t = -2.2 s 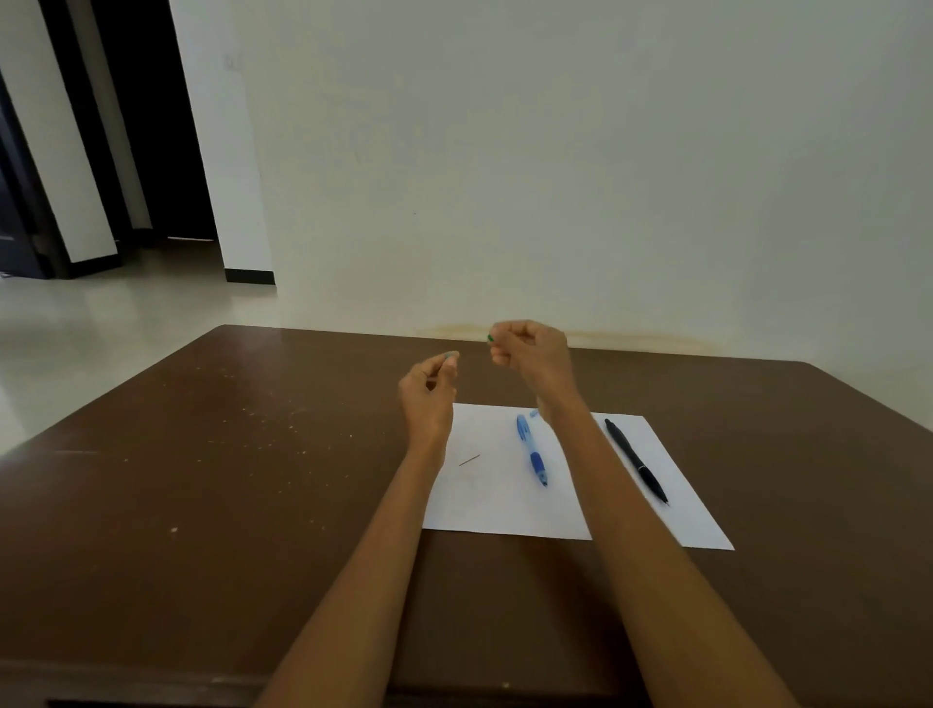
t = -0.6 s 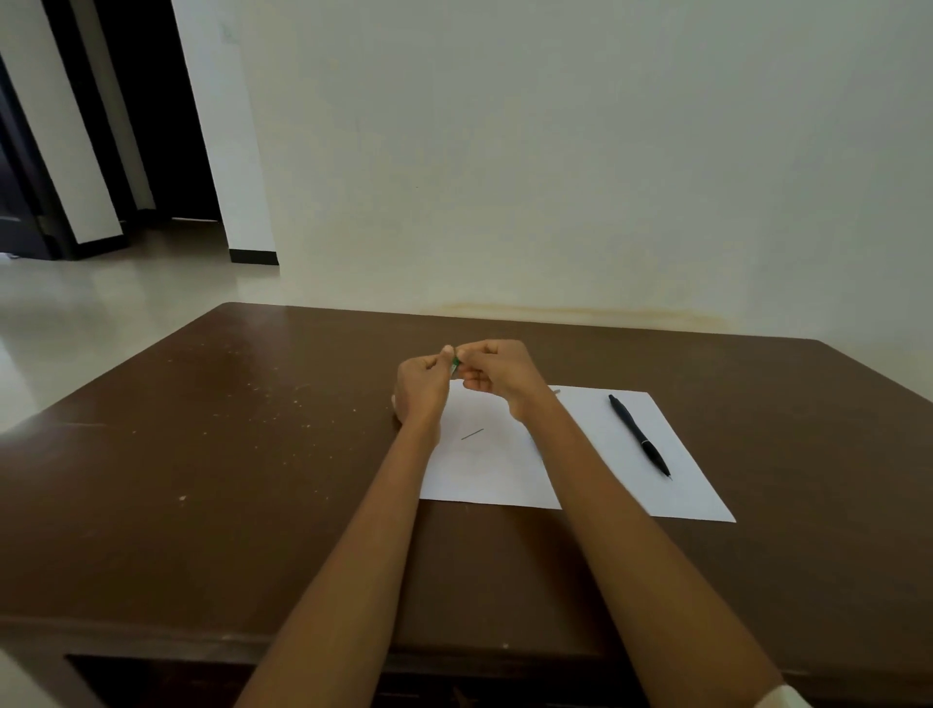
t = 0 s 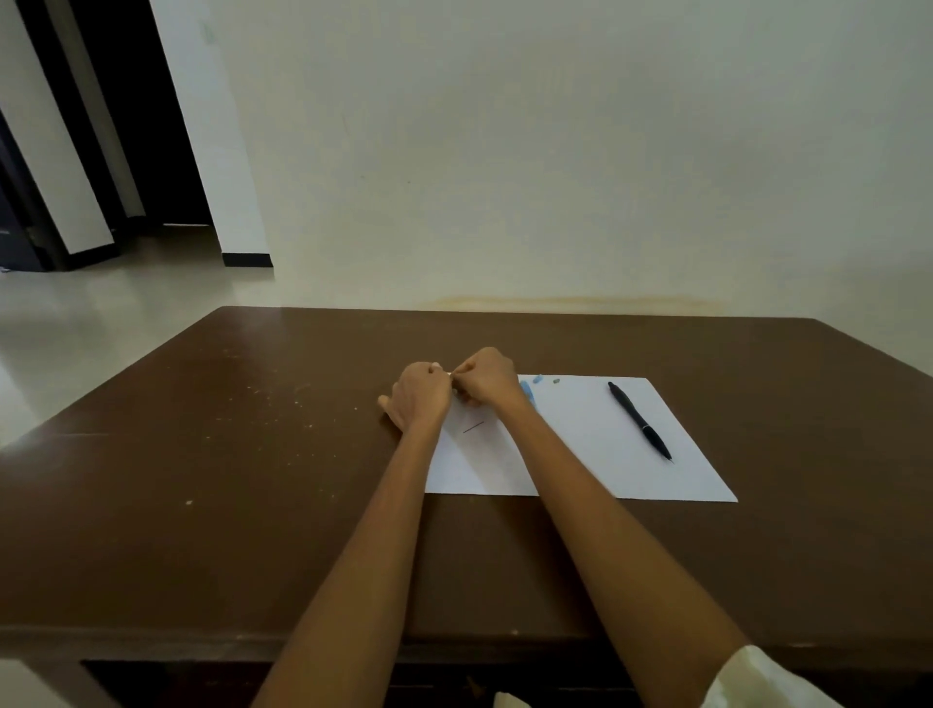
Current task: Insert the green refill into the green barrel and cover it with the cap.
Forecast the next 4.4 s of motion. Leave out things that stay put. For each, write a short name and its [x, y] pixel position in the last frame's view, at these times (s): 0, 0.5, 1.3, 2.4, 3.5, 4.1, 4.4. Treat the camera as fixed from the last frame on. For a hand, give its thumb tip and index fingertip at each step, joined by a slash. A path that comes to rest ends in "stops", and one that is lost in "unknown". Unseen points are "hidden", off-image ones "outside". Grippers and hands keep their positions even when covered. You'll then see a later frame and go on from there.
green translucent lead case: [442, 391] [435, 413] stops
thin pencil lead refill: [474, 426] [474, 426] hidden hidden hidden hidden [492, 381]
left hand: [426, 366]/[440, 378] [453, 401]/[457, 402] [476, 431]/[476, 413] [482, 430]/[474, 411] [475, 435]/[476, 419] [472, 436]/[463, 414] [488, 374]/[479, 364]
right hand: [461, 379]/[458, 392] [491, 416]/[486, 411] [485, 406]/[483, 403] [488, 400]/[488, 405] [492, 394]/[489, 399] [466, 421]/[470, 423] [493, 386]/[496, 390]

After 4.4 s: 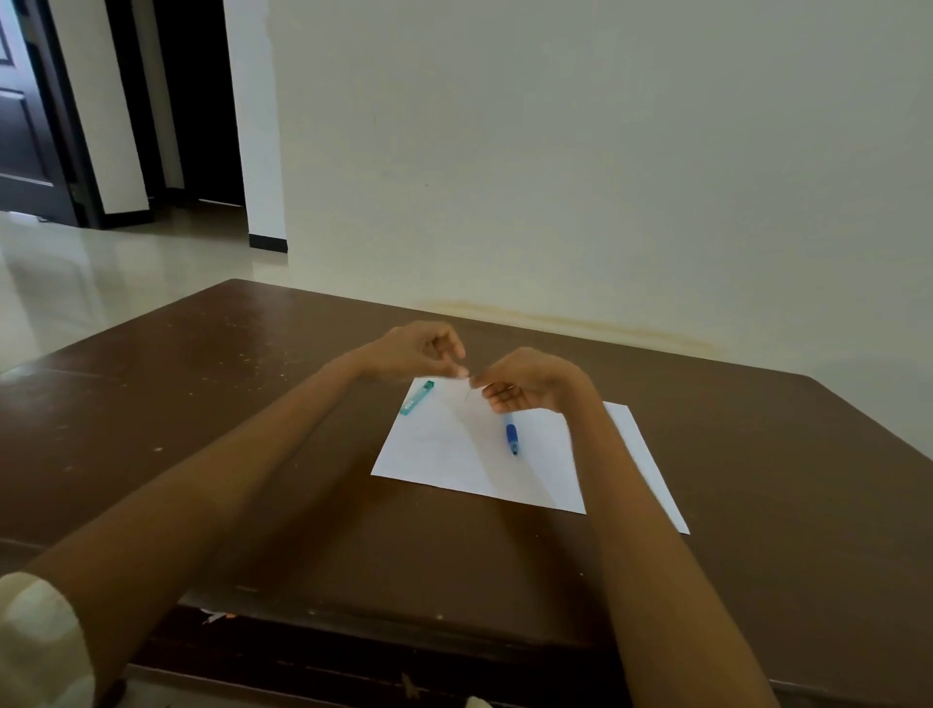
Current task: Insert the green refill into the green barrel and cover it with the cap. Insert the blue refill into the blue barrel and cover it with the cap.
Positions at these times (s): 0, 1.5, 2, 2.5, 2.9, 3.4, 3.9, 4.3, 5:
thin pencil lead refill: [472, 381] [522, 315] [519, 310] [517, 311] [517, 311] hidden hidden hidden hidden
blue mechanical pencil: [510, 428] [491, 321] [484, 319] [486, 321] [485, 320] [486, 323] [492, 326] stops
small dark eraser plug: hidden hidden hidden hidden hidden [535, 391] [535, 391] [530, 362] [520, 301]
left hand: [468, 372]/[460, 361] [501, 325]/[495, 310] [499, 331]/[485, 318] [500, 331]/[488, 325] [499, 319]/[489, 322] [500, 332]/[489, 327] [504, 327]/[497, 322] [513, 332]/[510, 323] [508, 326]/[504, 326]
right hand: [471, 385]/[475, 390] [533, 289]/[526, 294] [531, 285]/[523, 290] [532, 290]/[524, 291] [525, 294]/[519, 293] [516, 305]/[505, 302] [556, 375]/[543, 378] [551, 390]/[542, 393] [529, 293]/[520, 299]

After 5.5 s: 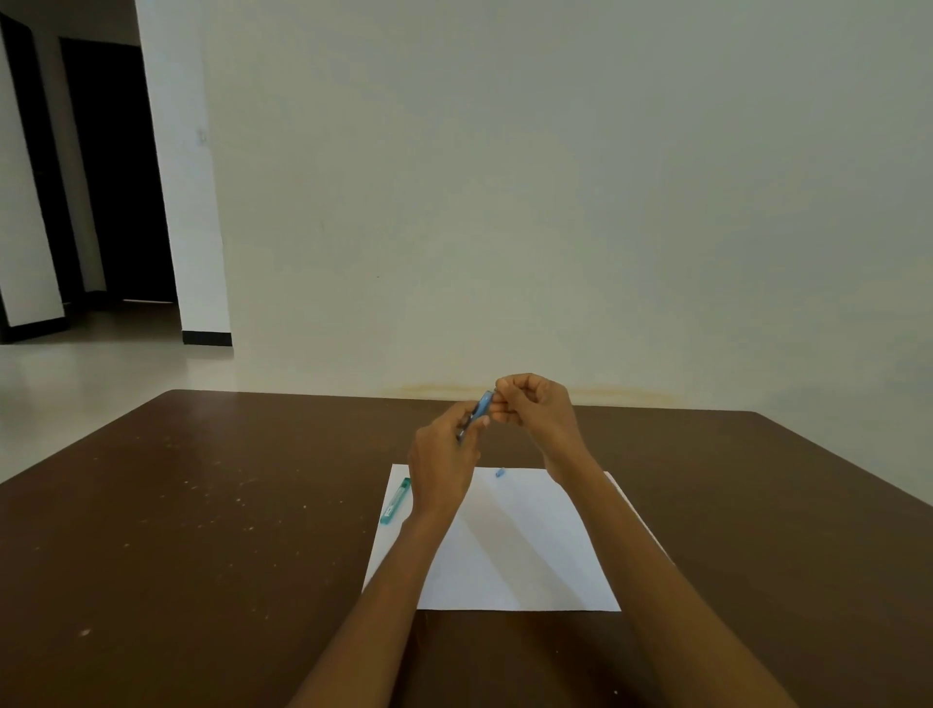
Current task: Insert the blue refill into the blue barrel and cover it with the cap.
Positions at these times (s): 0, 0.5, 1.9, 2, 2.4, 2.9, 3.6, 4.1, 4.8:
blue mechanical pencil: [475, 415] [473, 415] [472, 418] [475, 420] [475, 426] [480, 426] [520, 410] [509, 414] [482, 418]
small translucent blue cap: [500, 472] [500, 472] hidden hidden [488, 403] [490, 410] [547, 361] [543, 368] [507, 371]
left hand: [484, 415]/[476, 405] [478, 417]/[469, 403] [480, 420]/[484, 422] [485, 420]/[485, 421] [485, 423]/[480, 419] [486, 426]/[487, 424] [427, 423]/[474, 424] [412, 429]/[463, 426] [404, 430]/[456, 423]
right hand: [500, 381]/[492, 388] [498, 384]/[494, 393] [506, 414]/[505, 415] [504, 392]/[502, 395] [494, 390]/[490, 395] [488, 396]/[488, 410] [551, 353]/[525, 365] [543, 356]/[531, 395] [506, 357]/[501, 393]

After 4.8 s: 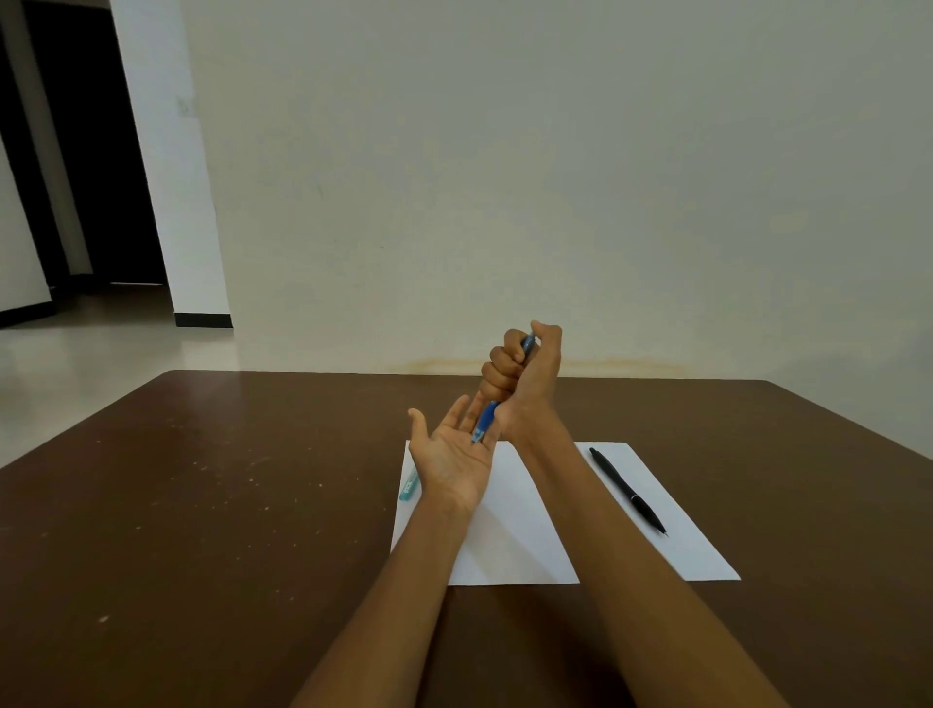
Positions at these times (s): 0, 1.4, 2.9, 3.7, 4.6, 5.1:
blue mechanical pencil: [503, 390] [509, 385] [519, 389] [508, 386] [523, 386] [530, 385]
small translucent blue cap: [532, 339] [530, 330] [551, 339] [523, 329] [552, 336] [563, 337]
left hand: [419, 404]/[472, 397] [429, 396]/[485, 390] [420, 400]/[485, 391] [423, 399]/[490, 390] [426, 395]/[494, 389] [432, 390]/[496, 387]
right hand: [526, 326]/[523, 363] [537, 309]/[514, 342] [546, 324]/[536, 363] [518, 315]/[519, 359] [548, 325]/[540, 359] [565, 323]/[548, 354]

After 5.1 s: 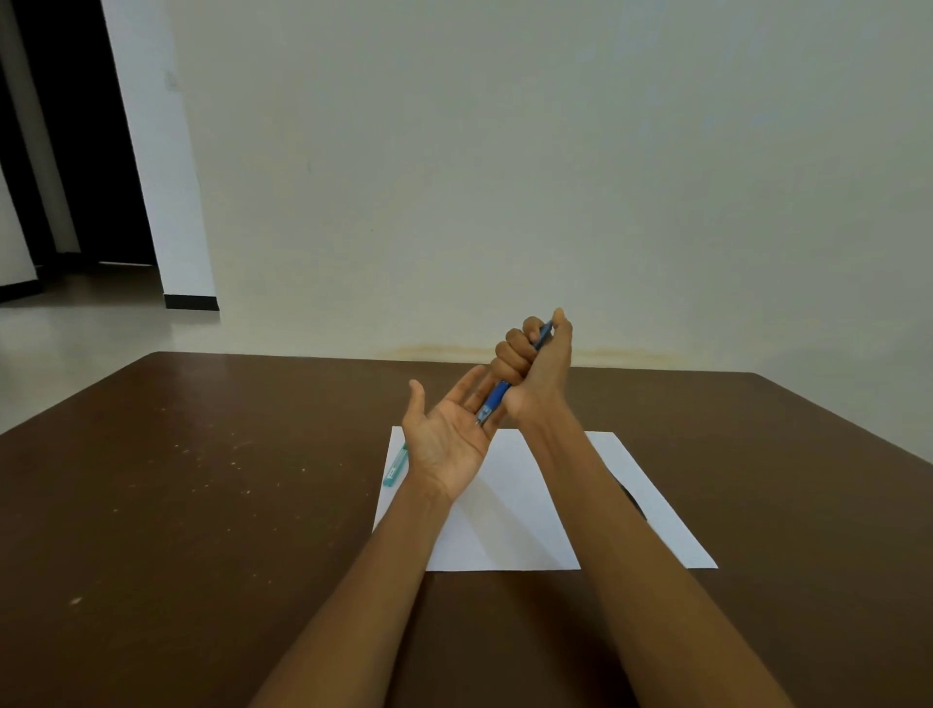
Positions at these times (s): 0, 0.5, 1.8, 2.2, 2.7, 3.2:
blue mechanical pencil: [515, 374] [480, 400] [510, 476] hidden hidden hidden
small translucent blue cap: [550, 326] [494, 353] [503, 441] hidden hidden hidden
left hand: [416, 377]/[482, 375] [432, 374]/[484, 378] [473, 390]/[487, 398] [380, 377]/[391, 393] [377, 392]/[377, 415] [378, 394]/[374, 413]
right hand: [552, 312]/[534, 342] [498, 345]/[479, 350] [495, 418]/[503, 437] [405, 457]/[397, 435] [408, 463]/[396, 458] [419, 453]/[401, 446]

